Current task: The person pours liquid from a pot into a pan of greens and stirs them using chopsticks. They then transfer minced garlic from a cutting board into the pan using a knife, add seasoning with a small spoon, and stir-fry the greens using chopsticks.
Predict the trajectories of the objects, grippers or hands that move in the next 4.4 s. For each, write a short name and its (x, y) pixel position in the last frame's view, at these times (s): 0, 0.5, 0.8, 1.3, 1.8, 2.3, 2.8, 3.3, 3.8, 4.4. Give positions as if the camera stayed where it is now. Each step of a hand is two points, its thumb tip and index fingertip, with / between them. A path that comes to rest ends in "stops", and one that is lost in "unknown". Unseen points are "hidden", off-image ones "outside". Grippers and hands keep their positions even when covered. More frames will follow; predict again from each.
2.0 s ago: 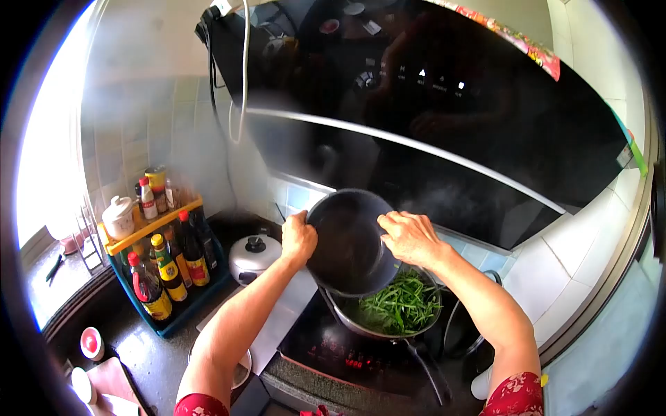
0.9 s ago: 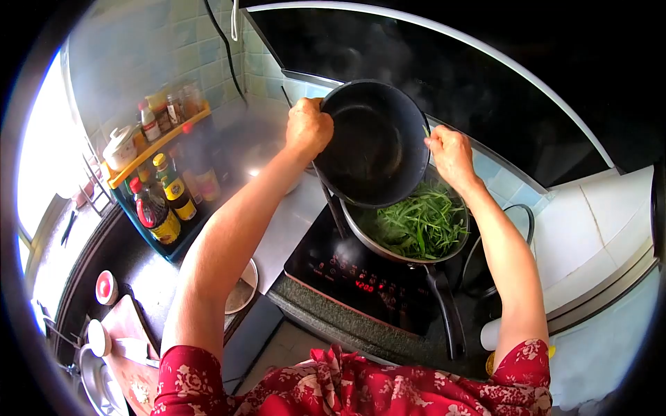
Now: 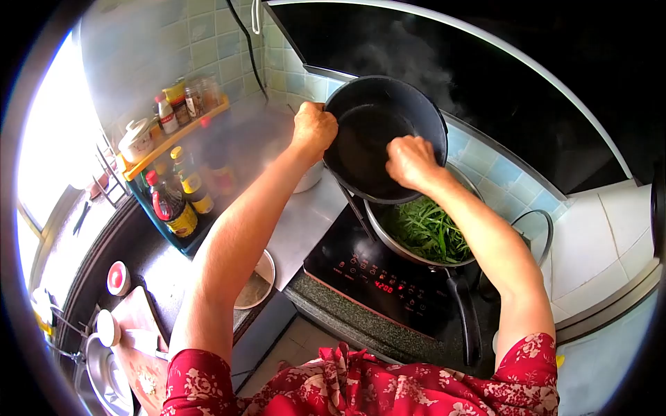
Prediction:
dark round pot: (383, 138) (303, 145) (246, 191) (200, 248) (177, 268) (177, 280) (165, 285) stops
pair of black chopsticks: (352, 206) (284, 222) (235, 268) (208, 315) (198, 323) (152, 320) (146, 328) (156, 343) (147, 333) (117, 307)
leafy greens: (429, 229) (429, 229) (416, 218) (411, 215) (411, 215) (411, 215) (411, 215) (411, 215) (411, 215) hidden
left hand: (328, 121)/(334, 118) (234, 170)/(239, 159) (200, 216)/(201, 207) (167, 268)/(166, 264) (157, 291)/(156, 288) (166, 299)/(164, 299) (153, 302)/(158, 307) (118, 315)/(128, 319) (119, 311)/(130, 313) (105, 339)/(112, 338)
right hand: (397, 159)/(400, 156) (462, 198)/(464, 182) (414, 201)/(417, 179) (451, 217)/(445, 193) (465, 166)/(464, 159) (194, 329)/(184, 314) (191, 322)/(185, 315) (189, 371)/(185, 346) (143, 339)/(135, 337) (119, 310)/(115, 308)

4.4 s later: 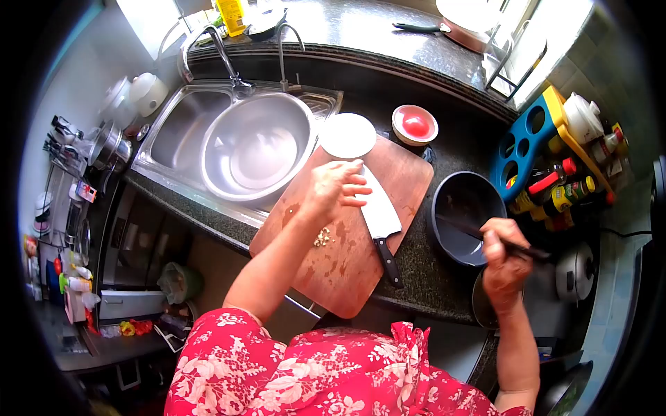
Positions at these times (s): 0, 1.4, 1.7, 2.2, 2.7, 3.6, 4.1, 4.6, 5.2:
pair of black chopsticks: (494, 239) hidden hidden hidden hidden hidden (585, 407) hidden hidden
small white bowl: (348, 136) (580, 359) (583, 381) (585, 387) (585, 406) (574, 299) (483, 266) (522, 283) (517, 276)
left hand: (357, 162)/(357, 166) (583, 366)/(581, 359) (581, 382)/(586, 376) (589, 393)/(592, 377) unknown
right hand: (486, 239)/(488, 232) outside unknown

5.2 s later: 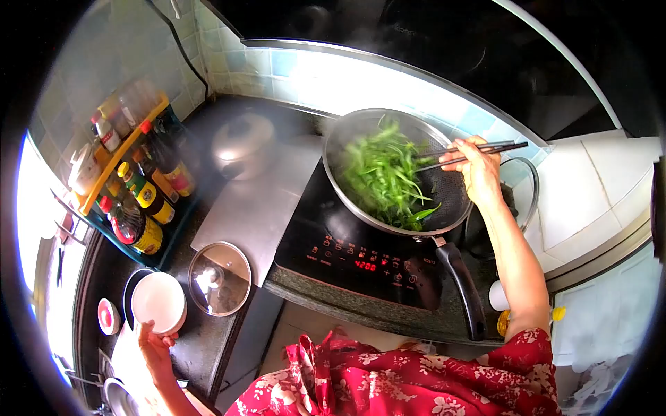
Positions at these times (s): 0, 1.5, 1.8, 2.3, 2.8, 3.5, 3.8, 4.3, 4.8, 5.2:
pair of black chopsticks: (470, 154) (445, 147) (458, 153) (441, 152) (431, 160) (458, 136) (443, 131) (437, 166) (450, 162) (462, 148)
small white bowl: (158, 303) (164, 301) (161, 305) (158, 311) (157, 308) (153, 323) (155, 329) (165, 335) (165, 355) (164, 367)
leafy greens: (385, 177) (386, 174) (395, 175) (391, 178) (388, 178) (395, 177) (396, 182) (396, 188) (403, 187) (400, 183)
left hand: (149, 320)/(155, 313) (154, 321)/(154, 313) (153, 325)/(152, 317) (151, 331)/(152, 322) (149, 326)/(155, 319) (146, 341)/(151, 333) (149, 349)/(154, 342) (159, 354)/(163, 346) (162, 374)/(163, 363) (161, 388)/(163, 379)
right hand: (459, 139)/(459, 147) (413, 148)/(413, 159) (442, 149)/(442, 153) (427, 146)/(425, 149) (416, 157)/(412, 156) (448, 128)/(446, 130) (429, 122)/(425, 126) (420, 163)/(414, 167) (433, 155)/(428, 159) (456, 139)/(454, 143)

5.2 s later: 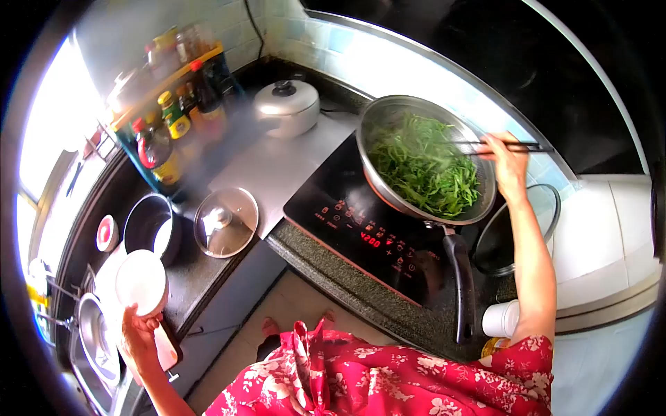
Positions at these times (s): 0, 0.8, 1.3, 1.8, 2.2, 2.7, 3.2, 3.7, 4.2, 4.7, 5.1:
pair of black chopsticks: (491, 148) (468, 165) (489, 172) (479, 156) (237, 101) (135, 322) (132, 311) (146, 321) (146, 340) (137, 335) (104, 293)
small white bowl: (142, 283) (138, 266) (130, 263) (103, 264) (101, 271) stops
cleaver with black handle: hidden hidden hidden (140, 295) (140, 295) (138, 291) (147, 313) (153, 310) (159, 330) (152, 328) (122, 254)
left hand: (130, 302)/(137, 296) (126, 285)/(133, 280) (127, 293)/(132, 283) (104, 278)/(102, 268) (101, 282)/(101, 275) (120, 337)/(111, 333) (132, 340)/(117, 337) (132, 333)/(117, 340) (126, 334)/(117, 336) (126, 336)/(119, 333) (90, 261)/(85, 250)
right hand: (488, 137)/(484, 141) (456, 157)/(453, 158) (466, 166)/(464, 164) (493, 119)/(498, 125) (237, 80)/(250, 72) (140, 318)/(128, 306) (137, 324)/(137, 321) (147, 330)/(144, 321) (149, 347)/(147, 341) (142, 351)/(144, 350) (102, 305)/(103, 297)

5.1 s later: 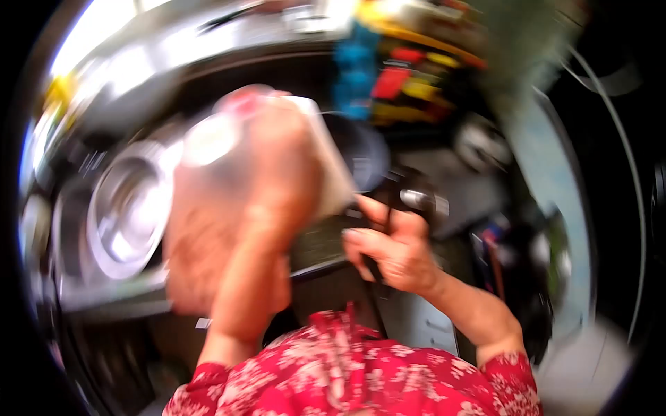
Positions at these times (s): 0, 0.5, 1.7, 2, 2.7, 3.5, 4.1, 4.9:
pair of black chopsticks: (387, 224) (619, 269) (594, 296) (596, 289) (593, 316) (606, 276) (373, 220) (571, 259)
cleaver with black handle: (329, 161) (617, 253) (605, 270) (600, 266) (607, 285) (610, 229) (220, 198) (218, 218)
left hand: (306, 138)/(302, 117) (600, 219)/(600, 211) (587, 208)/(586, 228) (585, 237)/(583, 227) (590, 211)/(581, 231) (576, 239)/(567, 234) (294, 214)/(299, 220) (218, 233)/(204, 228)
right hand: (354, 233)/(341, 216) (607, 270)/(600, 280) (585, 295)/(583, 300) (587, 291)/(583, 299) (586, 312)/(582, 317) (600, 270)/(602, 263) (345, 235)/(342, 209) (571, 257)/(568, 256)

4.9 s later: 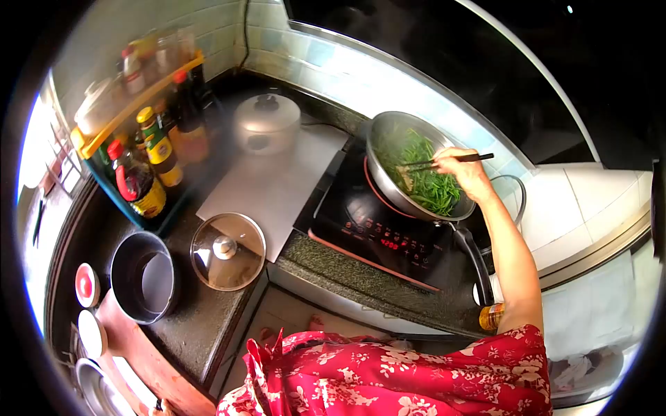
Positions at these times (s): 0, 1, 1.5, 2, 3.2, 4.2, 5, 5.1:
pair of black chopsticks: (445, 162) (445, 137) (490, 171) (478, 158) (490, 155) (468, 167) (448, 137) (453, 140)
cleaver with black handle: (135, 383) (224, 331) (224, 331) (224, 331) (224, 331) (224, 331) (224, 331) hidden
leafy greens: (427, 175) (412, 187) (421, 185) (414, 181) (422, 177) (415, 165) (431, 172) (425, 175)
left hand: (143, 392)/(137, 394) (480, 258)/(470, 264) (483, 257)/(484, 260) stops
right hand: (443, 161)/(439, 161) (447, 129)/(446, 129) (491, 165)/(489, 165) (478, 146)/(477, 150) (478, 160)/(478, 162) (450, 169)/(449, 166) (442, 126)/(436, 130) (435, 136)/(434, 143)

